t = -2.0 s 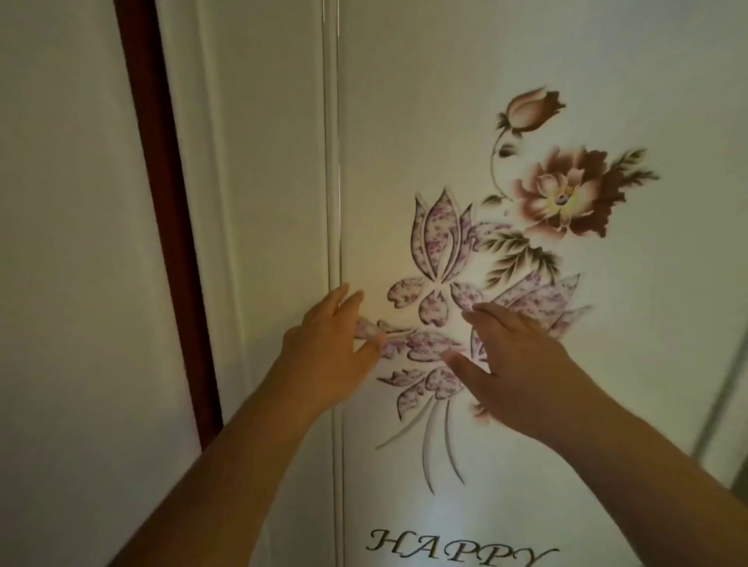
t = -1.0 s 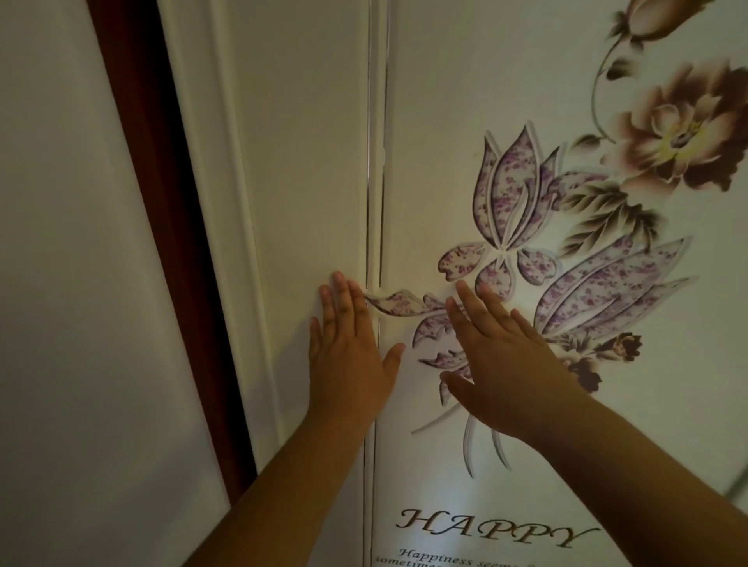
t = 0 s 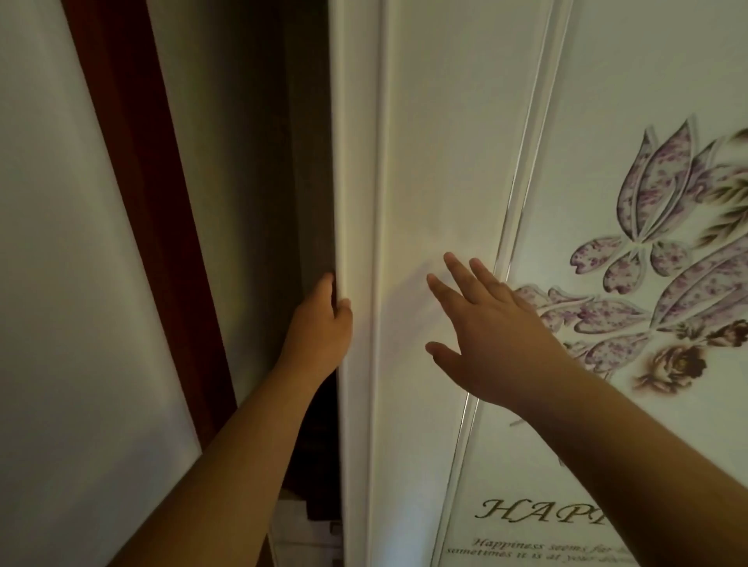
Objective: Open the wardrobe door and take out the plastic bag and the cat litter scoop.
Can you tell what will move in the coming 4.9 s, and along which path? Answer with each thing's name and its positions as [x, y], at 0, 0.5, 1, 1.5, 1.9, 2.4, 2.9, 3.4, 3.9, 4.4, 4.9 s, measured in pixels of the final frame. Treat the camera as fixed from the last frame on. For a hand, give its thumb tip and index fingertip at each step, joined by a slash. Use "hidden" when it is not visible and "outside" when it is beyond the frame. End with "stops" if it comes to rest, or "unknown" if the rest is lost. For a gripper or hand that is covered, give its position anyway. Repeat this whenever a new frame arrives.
white floral sliding wardrobe door: [567, 281] [519, 331] [516, 348] [516, 347] [509, 343] [507, 347] [500, 335] [486, 336] [373, 442] stops
left hand: [350, 298]/[335, 272] [353, 304]/[341, 276] [354, 304]/[348, 278] [344, 307]/[339, 281] [343, 308]/[339, 282] [343, 308]/[338, 278] [349, 309]/[344, 277] [350, 320]/[347, 283] [223, 394]/[228, 363] [140, 414]/[144, 393] [184, 389]/[194, 372]
right hand: [424, 339]/[431, 266] [361, 363]/[380, 297] [356, 365]/[382, 301] [339, 367]/[375, 306] [335, 363]/[376, 307] [330, 370]/[373, 307] [333, 369]/[379, 305] [330, 350]/[362, 305] [276, 397]/[294, 348] [242, 405]/[263, 370] [219, 382]/[232, 358]

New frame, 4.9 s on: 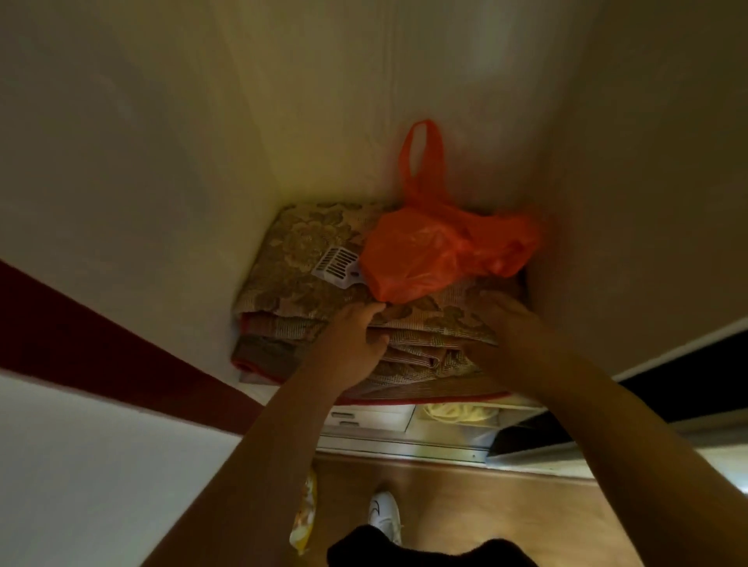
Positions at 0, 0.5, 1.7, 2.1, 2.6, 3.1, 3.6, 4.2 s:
orange plastic bag: [438, 246] [438, 246] [427, 263] [434, 255] [443, 228] [454, 341] [434, 347] [403, 299]
left hand: [387, 335]/[383, 304] [407, 292]/[408, 274] [440, 246]/[421, 209] [398, 245]/[420, 210] [458, 248]/[451, 217] [444, 278]/[443, 213] [483, 303]/[448, 214] [359, 219]/[346, 181]
right hand: [465, 345]/[461, 296] [450, 318]/[442, 294] [471, 310]/[437, 305] [521, 211]/[514, 223] [443, 207]/[451, 188] [422, 258]/[429, 248] [434, 247]/[435, 242] [392, 300]/[437, 229]

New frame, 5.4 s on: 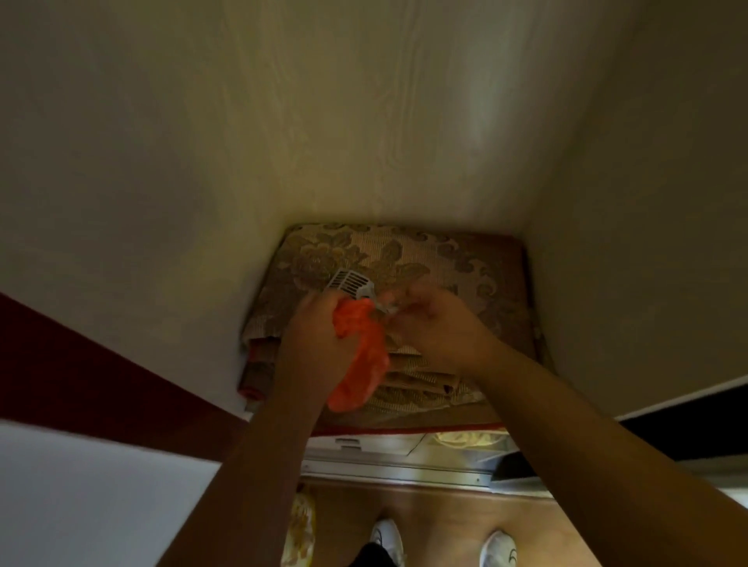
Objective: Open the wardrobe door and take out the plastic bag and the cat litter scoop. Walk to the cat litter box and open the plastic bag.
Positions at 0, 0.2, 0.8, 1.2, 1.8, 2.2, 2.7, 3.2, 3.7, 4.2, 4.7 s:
orange plastic bag: [363, 353] [324, 342] [320, 343] [325, 343] [333, 330] [419, 335] [632, 496] outside hidden outside outside
gray slotted cat litter scoop: [356, 288] [356, 288] [354, 291] [355, 291] [378, 265] [530, 249] outside hidden hidden hidden hidden
left hand: [353, 326]/[350, 302] [313, 317]/[305, 291] [312, 317]/[300, 296] [318, 318]/[309, 298] [323, 299]/[315, 273] [413, 301]/[410, 266] [670, 434]/[639, 382] unknown
right hand: [383, 316]/[377, 307] [379, 314]/[378, 303] [361, 333]/[384, 303] [394, 344]/[397, 332] [395, 303]/[400, 302] [527, 332]/[518, 333] outside unknown

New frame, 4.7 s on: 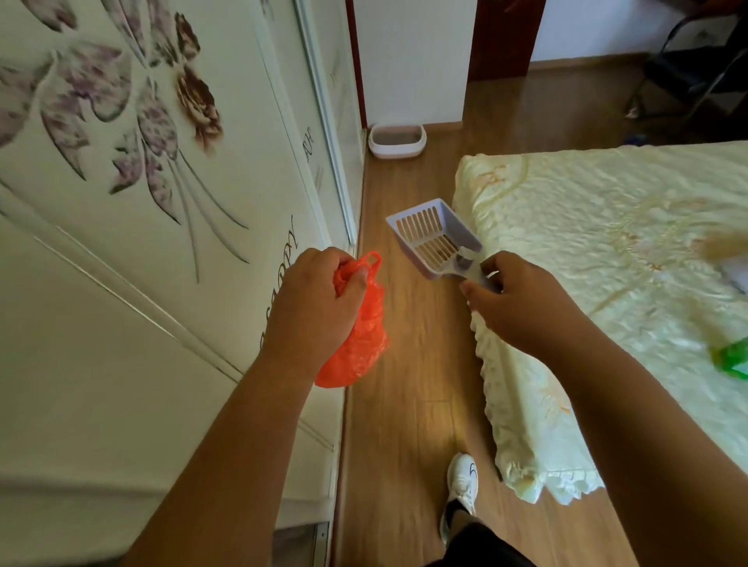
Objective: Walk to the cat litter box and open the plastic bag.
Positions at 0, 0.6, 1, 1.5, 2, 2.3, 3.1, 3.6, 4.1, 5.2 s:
orange plastic bag: [359, 327] [419, 200] [432, 152] [401, 91] [406, 58] [420, 40] [429, 14] [389, 10] outside outside
gray slotted cat litter scoop: [442, 243] [466, 148] [475, 119] [435, 67] [436, 36] [445, 11] outside outside outside outside
left hand: [362, 264]/[352, 261] [420, 147]/[410, 157] [436, 111]/[430, 117] [404, 56]/[400, 64] [408, 28]/[402, 36] [419, 12]/[415, 19] outside outside stops
right hand: [462, 278]/[477, 276] [490, 165]/[491, 163] [492, 128]/[497, 132] [448, 75]/[453, 77] [446, 43]/[448, 46] [455, 21]/[456, 22] [465, 4]/[471, 5] outside outside outside

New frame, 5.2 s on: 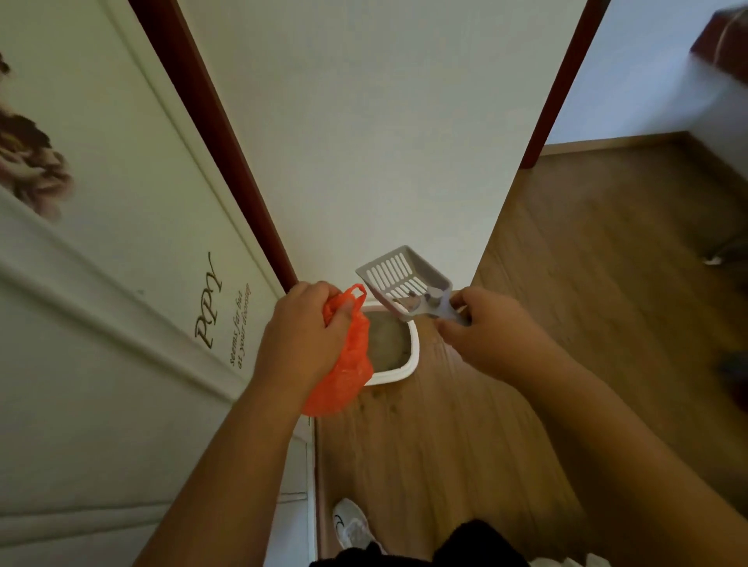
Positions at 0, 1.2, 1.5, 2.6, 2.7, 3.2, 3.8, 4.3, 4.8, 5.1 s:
orange plastic bag: [348, 357] [367, 344] [369, 367] [385, 375] [386, 372] [388, 370] [387, 362] [378, 371] stops
gray slotted cat litter scoop: [411, 288] [404, 310] [394, 328] [390, 339] [385, 338] [382, 336] [400, 328] [398, 329] [395, 327] [401, 326]
left hand: [353, 293]/[341, 297] [364, 307]/[359, 317] [363, 336]/[360, 344] [385, 353]/[381, 353] [384, 350]/[378, 351] [385, 356]/[385, 346] [359, 354]/[362, 354] [375, 352]/[370, 359] [374, 352]/[376, 352] [364, 344]/[369, 339]
right hand: [435, 317]/[444, 305] [419, 326]/[421, 327] [401, 339]/[404, 344] [398, 352]/[397, 353] [392, 349]/[390, 353] [388, 352]/[389, 350] [405, 350]/[408, 343] [405, 348]/[406, 345] [402, 349]/[402, 346] [403, 355]/[409, 344]

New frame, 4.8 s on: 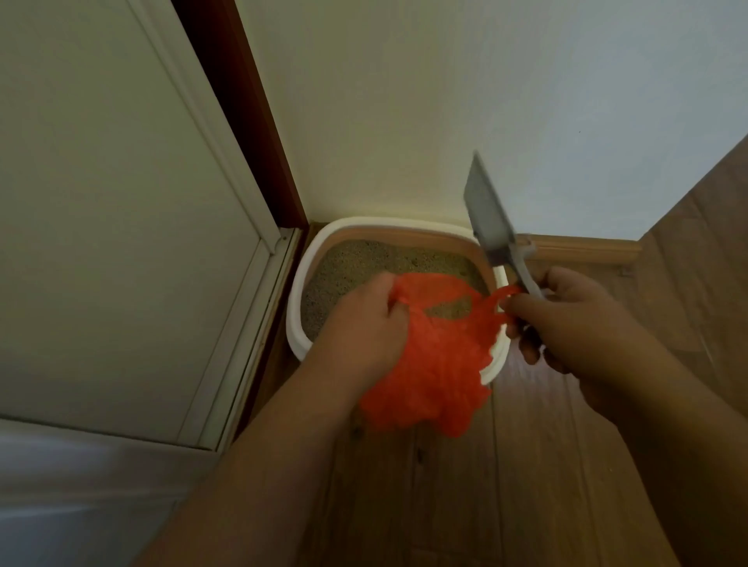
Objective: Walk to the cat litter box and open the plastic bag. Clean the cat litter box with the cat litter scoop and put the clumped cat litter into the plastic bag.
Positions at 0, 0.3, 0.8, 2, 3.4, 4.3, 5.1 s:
orange plastic bag: [432, 357] [414, 352] [425, 346] [445, 387] [440, 437] [434, 438] [448, 433]
gray slotted cat litter scoop: [497, 224] [512, 234] [474, 264] [467, 256] [465, 331] [464, 361] [447, 331]
left hand: [406, 293]/[413, 294] [380, 251]/[399, 234] [414, 260]/[395, 262] [373, 344]/[399, 347] [356, 458]/[408, 375] [373, 420]/[375, 372] [351, 414]/[378, 338]
right hand: [508, 302]/[505, 295] [498, 327]/[526, 298] [428, 364]/[453, 324] [481, 323]/[491, 306] [506, 392]/[492, 372] [501, 434]/[473, 401] [480, 377]/[485, 348]

